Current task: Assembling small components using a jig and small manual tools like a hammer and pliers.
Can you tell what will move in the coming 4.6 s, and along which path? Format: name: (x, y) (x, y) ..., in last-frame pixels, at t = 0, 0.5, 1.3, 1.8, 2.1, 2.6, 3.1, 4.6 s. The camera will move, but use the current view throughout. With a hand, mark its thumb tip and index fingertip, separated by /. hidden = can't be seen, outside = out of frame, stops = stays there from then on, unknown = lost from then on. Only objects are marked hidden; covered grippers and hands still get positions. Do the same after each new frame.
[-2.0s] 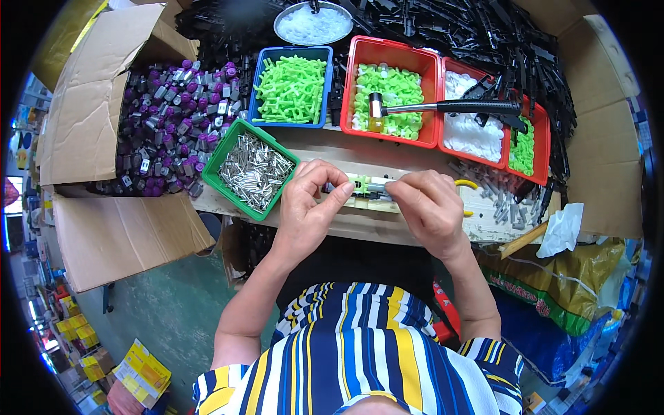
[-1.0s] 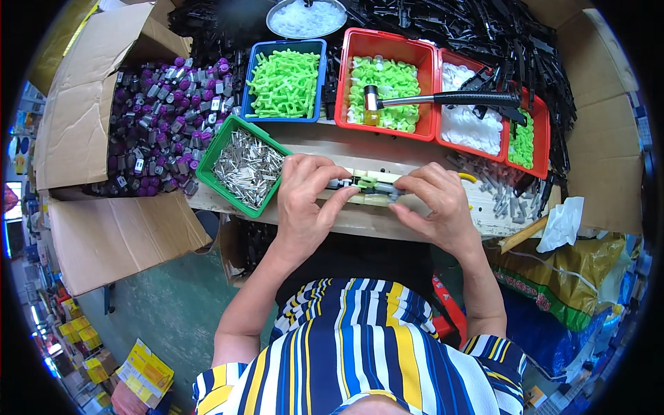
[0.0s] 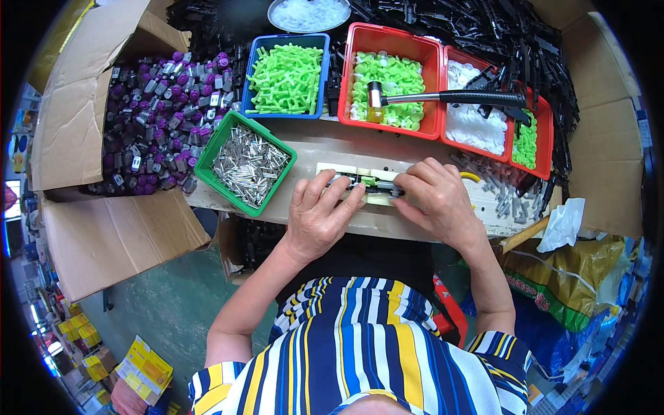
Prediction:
black housing with green and gray inner parts: (367, 184) (366, 184) (381, 187) (383, 187) (383, 187) (385, 187) (368, 185) (368, 185)
left hand: (356, 202)/(360, 186) (354, 203)/(361, 185) (370, 184)/(370, 180) (367, 187)/(368, 183) (368, 187)/(369, 183) (368, 189)/(372, 180) (332, 177)/(335, 157) (340, 165)/(345, 168)
right hand: (399, 203)/(399, 182) (401, 202)/(403, 181) (397, 203)/(400, 184) (401, 203)/(401, 187) (400, 201)/(402, 189) (402, 199)/(403, 188) (482, 44)/(477, 31) (397, 193)/(397, 162)

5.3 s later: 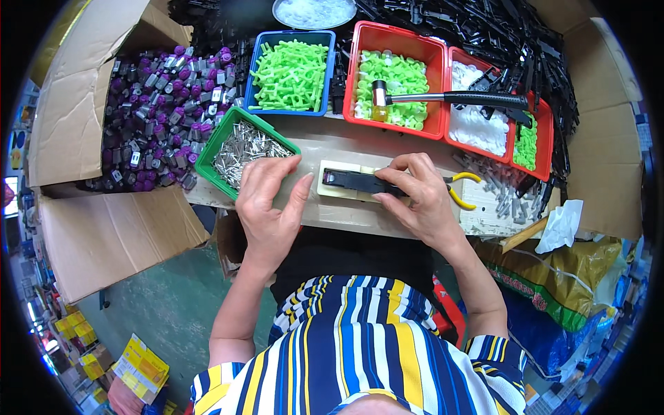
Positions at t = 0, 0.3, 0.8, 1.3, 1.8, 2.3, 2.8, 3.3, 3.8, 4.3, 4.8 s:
black plastic cover shell: (363, 183) (367, 183) (371, 181) (370, 181) (370, 183) (393, 156) (401, 162) (395, 165) (361, 181) stops
left hand: (307, 178)/(296, 160) (347, 198)/(354, 181) (357, 201)/(360, 184) (357, 201)/(360, 183) (357, 202)/(360, 184) (346, 200)/(352, 180) (362, 198)/(371, 181) (351, 204)/(360, 191) (344, 203)/(351, 190) (359, 215)/(363, 196) (360, 210)/(359, 186)
right hand: (381, 197)/(382, 173) (379, 197)/(381, 172) (379, 195)/(381, 172) (378, 195)/(380, 170) (379, 197)/(380, 172) (401, 178)/(404, 154) (408, 180)/(413, 157) (403, 183)/(408, 158) (375, 195)/(376, 171) (380, 197)/(382, 173) (385, 195)/(386, 172)

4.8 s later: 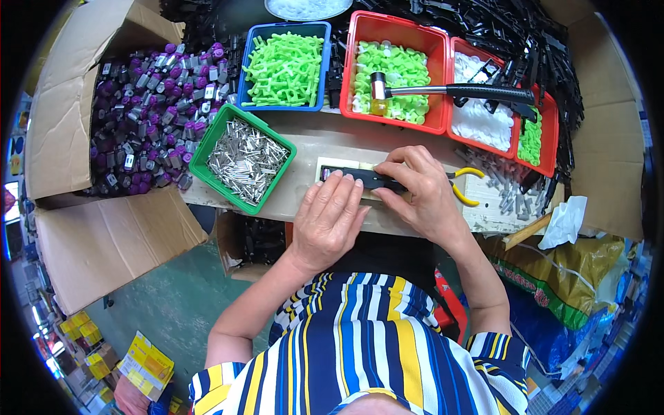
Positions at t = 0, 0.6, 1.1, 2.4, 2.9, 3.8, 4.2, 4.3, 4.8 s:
small hammer with yellow tip and black grip: (448, 89) (448, 89) (454, 120) (406, 187) (396, 181) (419, 185) (415, 191) (426, 189) (453, 193)
left hand: (359, 208)/(358, 183) (356, 200)/(356, 179) (358, 198)/(358, 178) (374, 210)/(373, 181) (374, 211)/(372, 183) (377, 217)/(378, 189) (350, 201)/(352, 181) (357, 196)/(359, 176) (361, 193)/(361, 173)
right hand: (385, 192)/(386, 168) (493, 125)/(488, 100) (483, 164)/(488, 146) (440, 215)/(457, 209) (427, 209)/(444, 201) (446, 218)/(464, 210) (439, 220)/(457, 213) (450, 221)/(468, 217) (468, 224)/(484, 219)

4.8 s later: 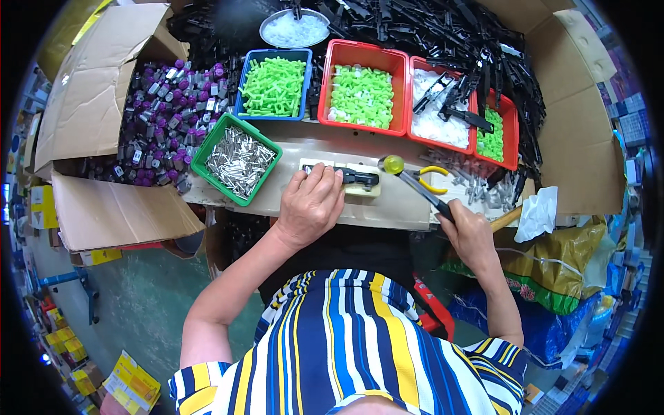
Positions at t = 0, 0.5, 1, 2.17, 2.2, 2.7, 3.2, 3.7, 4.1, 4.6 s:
small hammer with yellow tip and black grip: (422, 191) (464, 81) (425, 176) (422, 164) stops
yellow-handled pliers: (424, 176) (424, 176) (424, 176) (427, 188) (428, 184) (390, 197) (386, 205) (389, 212) (393, 216) (382, 232)
black plastic cover shell: (345, 176) (345, 176) (348, 180) (330, 165) (329, 166) (332, 187) (330, 200) (344, 202) (344, 209) (336, 240)
black housing with green and gray inner parts: hidden hidden hidden (335, 163) (334, 164) (338, 181) (333, 194) (348, 197) (347, 204) (337, 235)
left hand: (339, 192)/(338, 174) (337, 190)/(339, 174) (336, 192)/(348, 169) (338, 162)/(346, 142) (333, 154)/(346, 139) (349, 190)/(353, 167) (354, 205)/(351, 185) (368, 210)/(357, 189) (364, 213)/(353, 202) (343, 239)/(338, 251)
right hand: (440, 218)/(454, 213) (478, 111)/(487, 104) (447, 192)/(451, 175) (420, 213)/(428, 214) (423, 212)/(428, 213) (386, 214)/(388, 206) (391, 219)/(391, 203) (375, 237)/(392, 199) (400, 223)/(397, 207) (395, 233)/(387, 216)

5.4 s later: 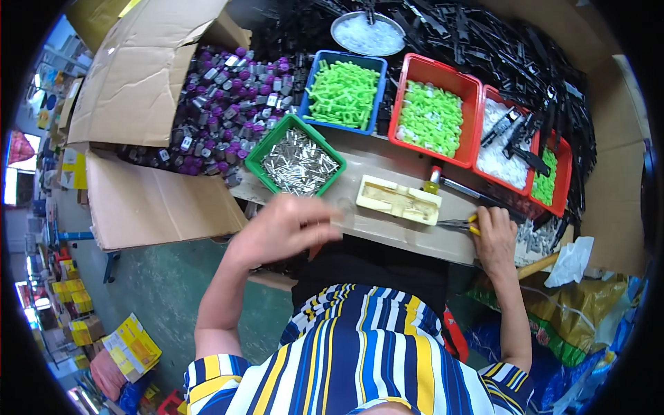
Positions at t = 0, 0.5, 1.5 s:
small hammer with yellow tip and black grip: (477, 195) (477, 195) (456, 214)
left hand: (334, 230)/(335, 211) (264, 98)/(267, 86) (282, 76)/(271, 70)
right hand: (475, 229)/(480, 213) (469, 226)/(477, 203) (458, 234)/(468, 228)

